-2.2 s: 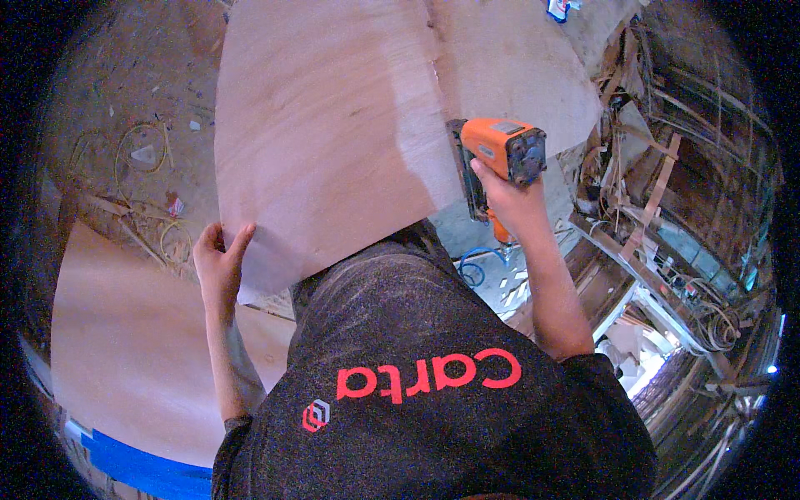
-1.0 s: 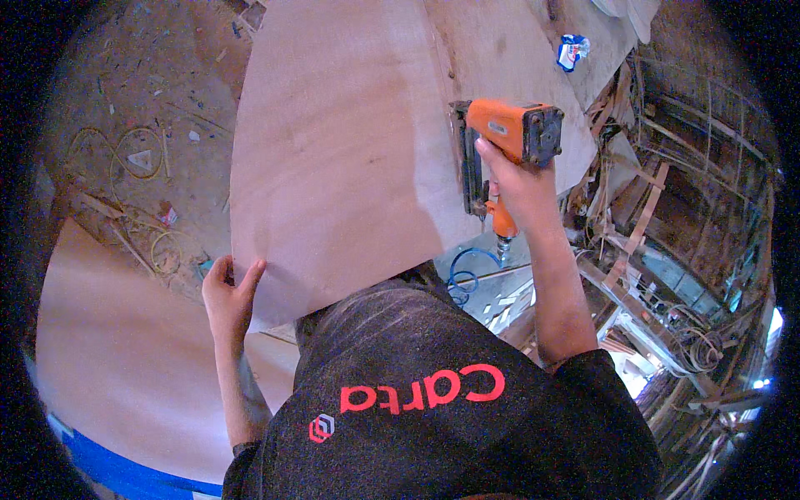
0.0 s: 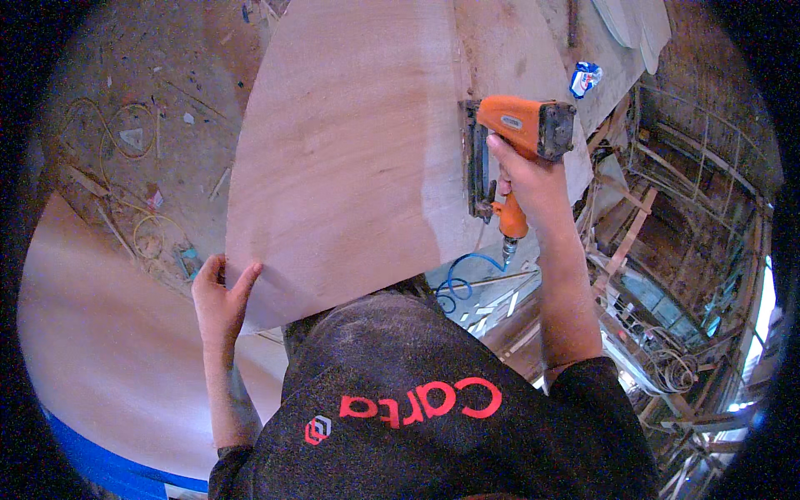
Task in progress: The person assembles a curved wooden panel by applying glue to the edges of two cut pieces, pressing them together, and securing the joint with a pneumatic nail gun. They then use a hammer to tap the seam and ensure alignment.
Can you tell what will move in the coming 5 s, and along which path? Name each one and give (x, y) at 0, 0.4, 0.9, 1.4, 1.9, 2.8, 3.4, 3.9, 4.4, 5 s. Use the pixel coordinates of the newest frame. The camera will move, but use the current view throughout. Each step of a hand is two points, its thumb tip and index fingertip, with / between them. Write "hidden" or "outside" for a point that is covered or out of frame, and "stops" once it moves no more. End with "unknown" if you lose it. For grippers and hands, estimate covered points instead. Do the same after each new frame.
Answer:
joined curved plywood panel: (406, 137) (409, 132) (423, 140) (439, 137) (425, 127) (404, 110) stops
orange pneumatic nail gun with coiled hose: (515, 137) (521, 150) (520, 279) (503, 291) (484, 313) hidden hidden hidden (458, 334) (496, 258)
left hand: (255, 265)/(238, 267) (251, 255)/(235, 253) (248, 201)/(253, 211) (252, 209)/(259, 216) (279, 210)/(284, 210) (139, 228)/(137, 233) (201, 272)/(217, 267) (169, 248)/(179, 258) (118, 133)/(116, 139) outside
right hand: (492, 142)/(498, 140) (498, 151)/(504, 152) (508, 271)/(513, 268) (492, 288)/(497, 282) (475, 311)/(484, 303) (281, 218)/(323, 160) unknown

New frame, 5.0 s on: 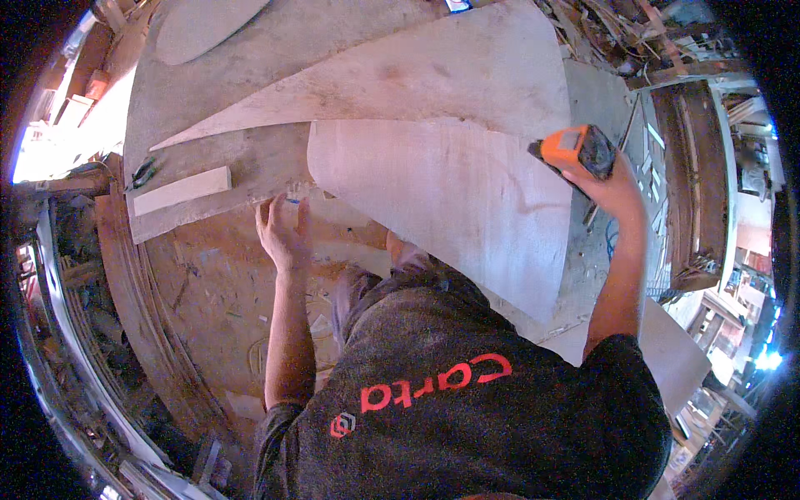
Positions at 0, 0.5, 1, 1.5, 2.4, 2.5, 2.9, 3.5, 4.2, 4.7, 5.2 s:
joined curved plywood panel: (438, 144) (438, 144) (422, 137) (424, 137) (426, 136) (426, 136) (427, 135) (426, 136) (451, 127) stops
orange pneumatic nail gun with coiled hose: (572, 151) (548, 93) (468, 112) (466, 111) (439, 99) (427, 97) (400, 95) (400, 99) (580, 269) (551, 331) (542, 339)
left hand: (301, 203)/(284, 197) (314, 160)/(275, 137) (321, 160)/(267, 133) unknown
right hand: (566, 173)/(581, 145) (544, 115)/(561, 91) (474, 129)/(484, 116) (468, 129)/(482, 114) (441, 120)/(457, 99) (426, 119)/(445, 99) (399, 116)/(412, 99) (400, 118)/(409, 100) (562, 278)/(580, 271) (546, 346)/(562, 318) (535, 355)/(550, 329)

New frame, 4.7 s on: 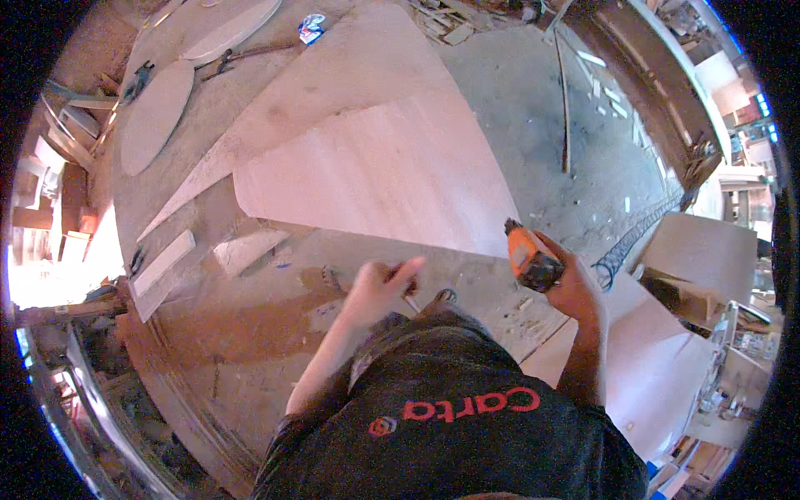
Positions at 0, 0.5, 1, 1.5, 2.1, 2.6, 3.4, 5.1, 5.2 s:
orange pneumatic nail gun with coiled hose: (531, 259) (533, 275) (574, 241) (602, 211) (598, 141) (565, 141) (560, 122) hidden hidden
dark-handled hammer: (248, 54) (248, 54) (248, 54) (248, 54) (248, 54) (248, 54) (248, 54) (234, 78) (233, 79)
left hand: (413, 263)/(409, 280) (528, 290)/(524, 289) (563, 249)/(556, 240) (574, 203)/(573, 215) (533, 126)/(520, 139) (553, 262)/(545, 280) (532, 138)/(521, 154) (445, 136)/(441, 136) (443, 133)/(439, 133)
right hand: (536, 278)/(536, 238) (536, 297)/(533, 259) (618, 282)/(622, 270) (652, 228)/(659, 223) (627, 140)/(632, 134) (589, 137)/(591, 135) (578, 130)/(576, 122) (253, 84)/(235, 80) (250, 83)/(236, 81)

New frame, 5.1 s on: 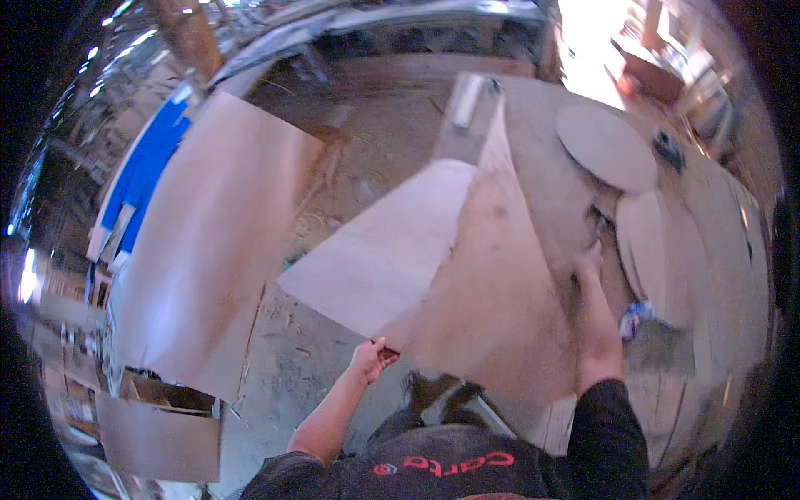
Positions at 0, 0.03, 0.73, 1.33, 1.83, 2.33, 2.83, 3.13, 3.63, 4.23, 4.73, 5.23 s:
joined curved plywood panel: (444, 275) (444, 270) (462, 284) (469, 288) stops
dark-handled hammer: (598, 237) (596, 236) (546, 344) (447, 326) (440, 322) (463, 323) (456, 278) (456, 282) (475, 279) (480, 260) (471, 249) (485, 253)
left hand: (382, 338)/(387, 339) (384, 339)/(390, 340) (424, 336)/(424, 347) (449, 344)/(444, 347) (450, 340)/(445, 345) (436, 361)/(419, 367) (459, 304)/(425, 253) (458, 305)/(425, 253) unknown
right hand: (578, 253)/(598, 240) (582, 251)/(597, 242) (552, 350)/(558, 349) (475, 339)/(478, 319) (474, 338)/(473, 313) (489, 338)/(494, 318) (485, 302)/(477, 274) (485, 303)/(474, 277) (497, 299)/(487, 272) (497, 279)/(487, 253) (493, 265)/(481, 242) (505, 276)/(498, 250)

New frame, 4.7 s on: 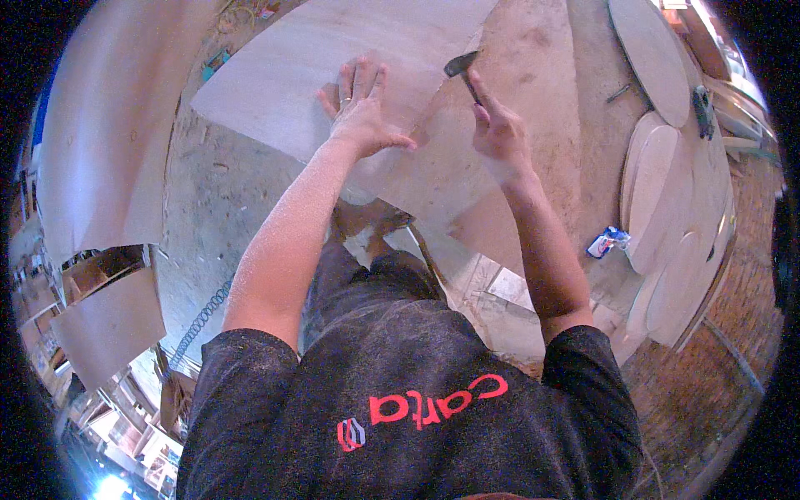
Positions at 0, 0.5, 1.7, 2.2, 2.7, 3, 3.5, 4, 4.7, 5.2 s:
dark-handled hammer: (471, 87) (489, 107) (496, 60) (516, 23) (517, 24) (549, 19) outside (521, 12) (476, 73) (518, 143)
right hand: (481, 110)/(476, 74) (492, 130)/(495, 94) (502, 81)/(506, 50) (525, 32)/(532, 7) (519, 39)/(521, 14) (546, 31)/(555, 10) (534, 7)/outside (526, 33)/(529, 9) (487, 99)/(486, 63) (504, 154)/(522, 145)

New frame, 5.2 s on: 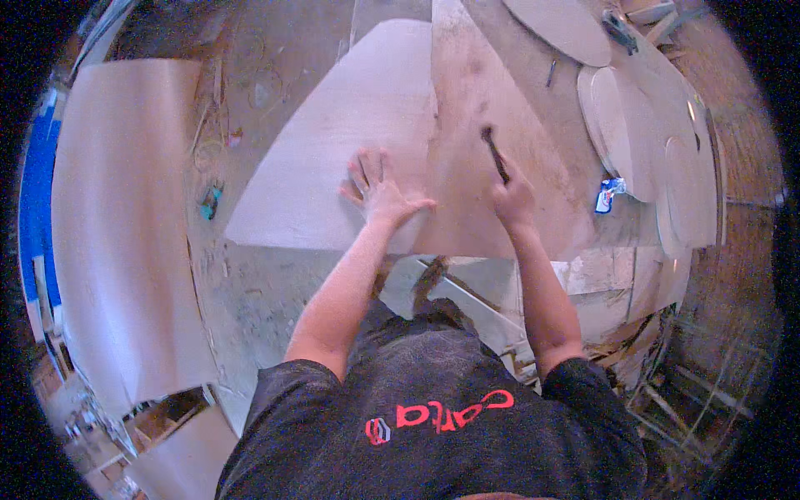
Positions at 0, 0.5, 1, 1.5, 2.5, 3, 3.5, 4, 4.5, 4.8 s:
joined curved plywood panel: (422, 156) (422, 156) (423, 157) (423, 135) (424, 136) (424, 148) (420, 151) (388, 160) (378, 49) (550, 63)
dark-handled hammer: (498, 160) (515, 308) (504, 281) (548, 206) (601, 147) stops
left hand: (430, 207)/(383, 151) (352, 280)/(351, 276) (341, 246)/(353, 251) (344, 236)/(355, 238) (348, 230)/(357, 229) (274, 221)/(285, 220) (263, 216)/(278, 205) (187, 218)/(194, 202) (183, 273)/(187, 202) (330, 252)/(328, 231)
right hand: (493, 175)/(501, 160) (505, 295)/(510, 309) (493, 271)/(499, 283) (542, 208)/(544, 209) (531, 222)/(549, 204) (525, 245)/(544, 240) (520, 253)/(537, 244) (374, 291)/(364, 241) (430, 203)/(420, 154) (689, 65)/(691, 52)

